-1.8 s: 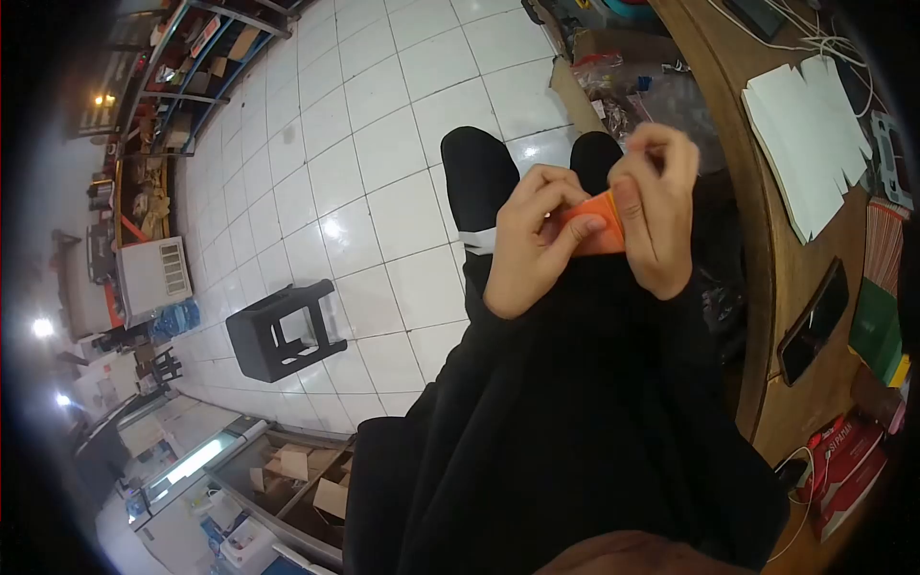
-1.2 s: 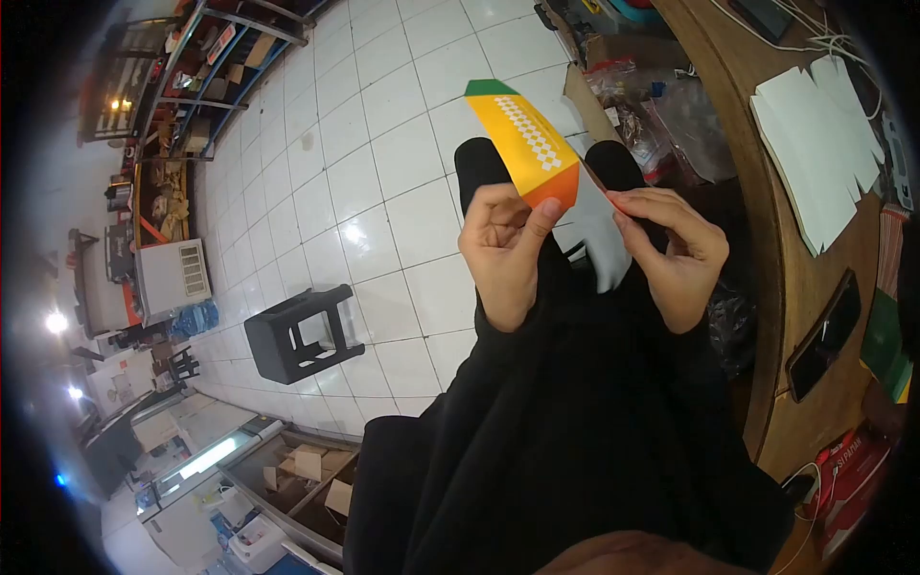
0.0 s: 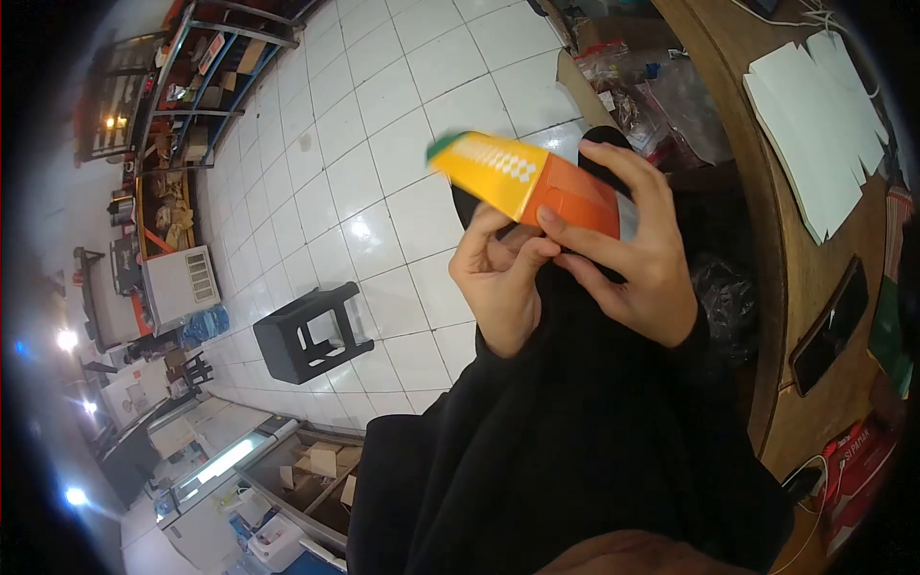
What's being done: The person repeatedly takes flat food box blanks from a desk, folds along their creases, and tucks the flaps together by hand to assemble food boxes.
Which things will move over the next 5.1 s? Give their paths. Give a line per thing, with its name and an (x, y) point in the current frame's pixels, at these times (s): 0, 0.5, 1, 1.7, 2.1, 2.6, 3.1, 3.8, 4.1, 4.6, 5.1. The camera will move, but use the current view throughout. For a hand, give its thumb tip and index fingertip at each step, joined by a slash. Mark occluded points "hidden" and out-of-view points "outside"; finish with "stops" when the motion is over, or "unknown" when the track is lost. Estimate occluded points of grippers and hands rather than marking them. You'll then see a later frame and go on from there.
printed food box (white, orange, green and yellow): (543, 187) (552, 161) (534, 166) (493, 163) (500, 171) (454, 218) (457, 225) (477, 186) (528, 187) (551, 183) (561, 213)
left hand: (550, 233)/(516, 193) (605, 229)/(599, 167) (585, 205)/(578, 198) (535, 187)/(511, 168) (535, 226)/(528, 207) (530, 230)/(524, 229) (536, 239)/(525, 223) (515, 246)/(514, 238) (504, 204)/(496, 201) (538, 214)/(520, 213) (563, 220)/(552, 219)
right hand: (593, 232)/(556, 218) (637, 176)/(628, 137) (617, 204)/(619, 192) (560, 255)/(543, 203) (547, 205)/(547, 188) (540, 217)/(544, 210) (543, 227)/(544, 219) (540, 198)/(544, 165) (575, 220)/(553, 186) (593, 224)/(590, 211) (605, 227)/(604, 219)

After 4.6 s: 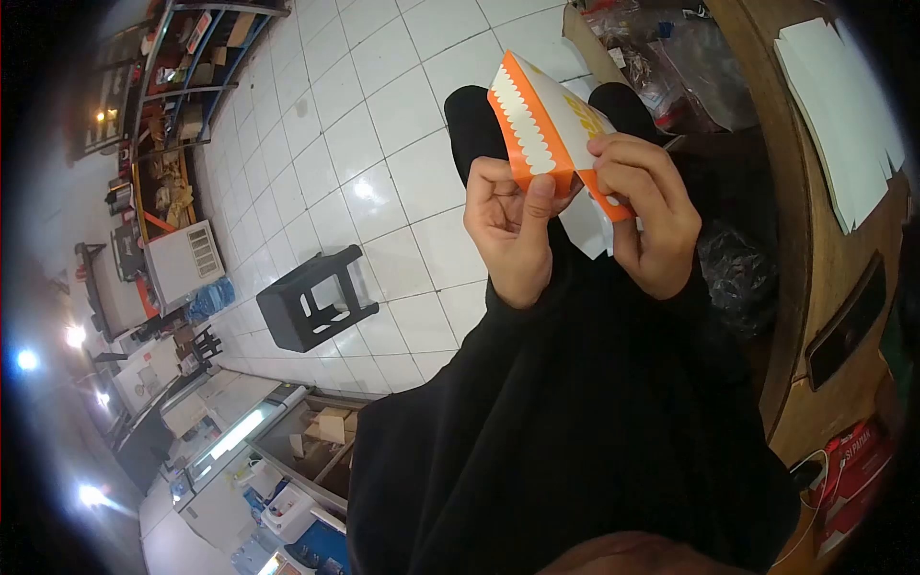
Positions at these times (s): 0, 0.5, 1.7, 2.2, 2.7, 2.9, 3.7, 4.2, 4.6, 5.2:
printed food box (white, orange, green and yellow): (558, 141) (570, 176) (505, 112) (483, 163) (509, 165) (505, 173) (497, 175) (514, 207) (496, 195) (450, 208)
left hand: (542, 177)/(521, 176) (571, 183)/(559, 182) (457, 181)/(460, 162) (511, 171)/(488, 139) (566, 177)/(529, 158) (568, 179)/(531, 159) (544, 186)/(529, 160) (559, 190)/(546, 153) (538, 203)/(519, 184) (498, 199)/(495, 192)
right hand: (606, 189)/(604, 175) (621, 195)/(620, 185) (564, 184)/(575, 131) (586, 173)/(580, 154) (635, 168)/(643, 147) (622, 175)/(633, 160) (574, 188)/(564, 163) (564, 190)/(567, 114) (561, 164)/(552, 149) (523, 194)/(523, 183)

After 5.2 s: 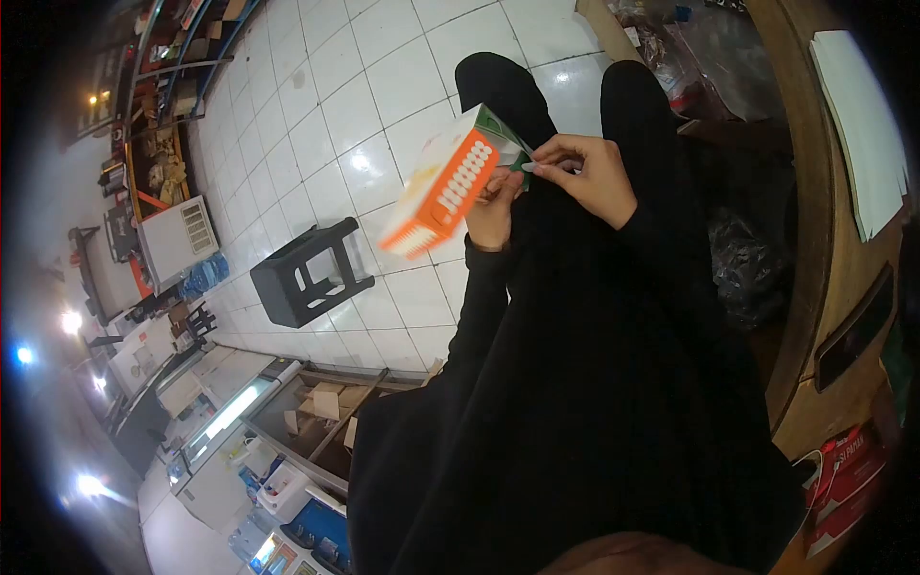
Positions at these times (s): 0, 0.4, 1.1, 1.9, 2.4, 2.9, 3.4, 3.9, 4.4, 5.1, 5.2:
printed food box (white, orange, green and yellow): (457, 180) (458, 186) (455, 177) (512, 138) (639, 158) (676, 297) (643, 229) (660, 162) (707, 179) hidden hidden
left hand: (508, 172)/(505, 165) (524, 180)/(514, 167) (519, 175)/(520, 171) (573, 206)/(555, 202) (615, 233)/(595, 162) (479, 147)/(577, 57) (607, 119)/(591, 145) (611, 133)/(605, 122) (619, 140)/(646, 142) (791, 228)/(803, 210) (789, 237)/(801, 222)
right hand: (538, 168)/(537, 156) (540, 174)/(542, 165) (539, 165)/(541, 159) (549, 185)/(541, 90) (696, 123)/(681, 39) (694, 123)/(686, 104) (687, 118)/(680, 133) (718, 126)/(697, 108) (745, 311)/(672, 190) unknown

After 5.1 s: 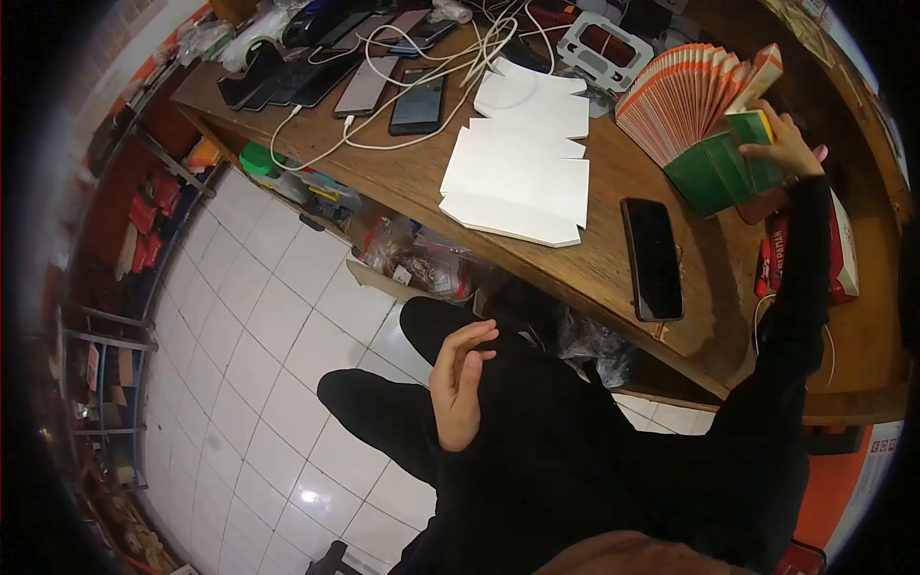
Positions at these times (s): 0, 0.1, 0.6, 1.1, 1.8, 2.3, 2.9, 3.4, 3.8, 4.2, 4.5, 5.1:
printed food box (white, orange, green and yellow): (753, 109) (738, 113) (729, 130) (733, 151) (733, 151) hidden hidden hidden hidden hidden hidden hidden
printed food box (white, orange, green and yellow): (520, 158) (520, 158) (520, 158) (519, 155) (468, 328) (435, 400) (380, 391) (386, 388) (389, 383) (386, 400) (373, 391) (374, 379)
left hand: (477, 351)/(485, 327) (485, 352)/(494, 329) (469, 346)/(480, 330) (408, 387)/(418, 370) (469, 414)/(458, 408) (412, 428)/(396, 430) (380, 425)/(378, 431) (397, 412)/(392, 417) (394, 410)/(392, 391) (409, 420)/(386, 404) (379, 427)/(362, 418) (408, 402)/(399, 404)
right hand: (750, 152)/(752, 100) (737, 155)/(735, 98) (694, 133)/(732, 100) (538, 218)/(498, 165) (573, 383)/(532, 390) (396, 394)/(408, 378) (408, 417)/(377, 405) (408, 388)/(397, 379) (413, 400)/(410, 389) (414, 408)/(407, 399) (409, 417)/(373, 421) (415, 352)/(405, 345)

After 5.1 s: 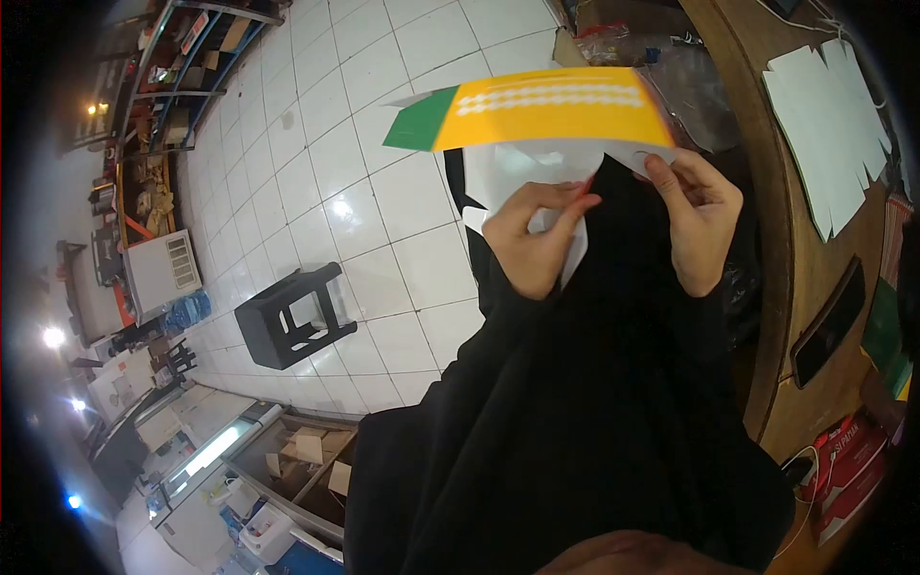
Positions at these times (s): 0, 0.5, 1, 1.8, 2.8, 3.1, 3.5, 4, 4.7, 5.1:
printed food box (white, orange, green and yellow): (539, 144) (523, 162) (501, 176) (444, 155) (437, 202) (493, 186) (558, 148) (576, 200) (557, 198) (560, 191)
left hand: (582, 201)/(572, 194) (574, 206)/(569, 188) (532, 185)/(507, 164) (539, 201)/(528, 200) (534, 210)/(512, 184) (452, 201)/(460, 168) (501, 220)/(536, 164) (575, 205)/(564, 212) (594, 220)/(584, 206) (590, 216)/(582, 188)
right hand: (657, 161)/(649, 143) (624, 201)/(622, 183) (550, 260)/(532, 187) (583, 179)/(587, 174) (545, 232)/(534, 211) (551, 212)/(543, 191) (593, 213)/(587, 196) (636, 202)/(634, 190) (614, 211)/(622, 195) (616, 215)/(628, 203)

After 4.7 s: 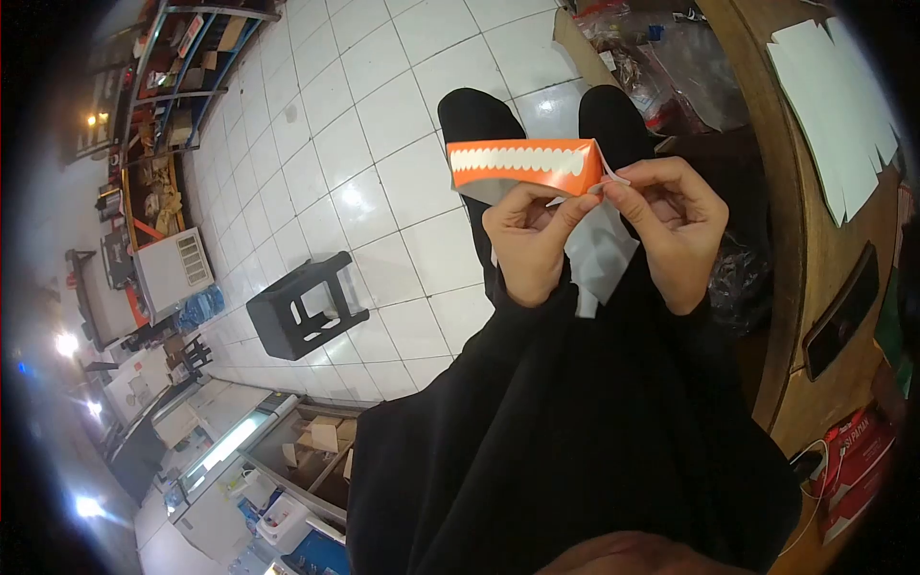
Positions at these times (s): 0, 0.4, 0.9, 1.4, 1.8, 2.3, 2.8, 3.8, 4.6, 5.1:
printed food box (white, orange, green and yellow): (549, 180) (552, 173) (532, 199) (550, 142) (481, 163) (505, 168) (518, 207) (514, 181) (511, 237) (449, 218)
left hand: (589, 202)/(579, 188) (586, 198)/(576, 169) (587, 219)/(567, 203) (521, 183)/(520, 180) (528, 179)/(494, 142) (523, 170)/(492, 150) (586, 196)/(550, 165) (532, 181)/(512, 155) (548, 225)/(530, 196) (531, 204)/(511, 182)
right hand: (610, 192)/(618, 175) (612, 196)/(624, 183) (601, 215)/(598, 201) (562, 228)/(541, 184) (603, 185)/(577, 167) (587, 199)/(599, 173) (627, 184)/(632, 166) (561, 212)/(537, 177) (592, 163)/(585, 152) (568, 190)/(568, 171)

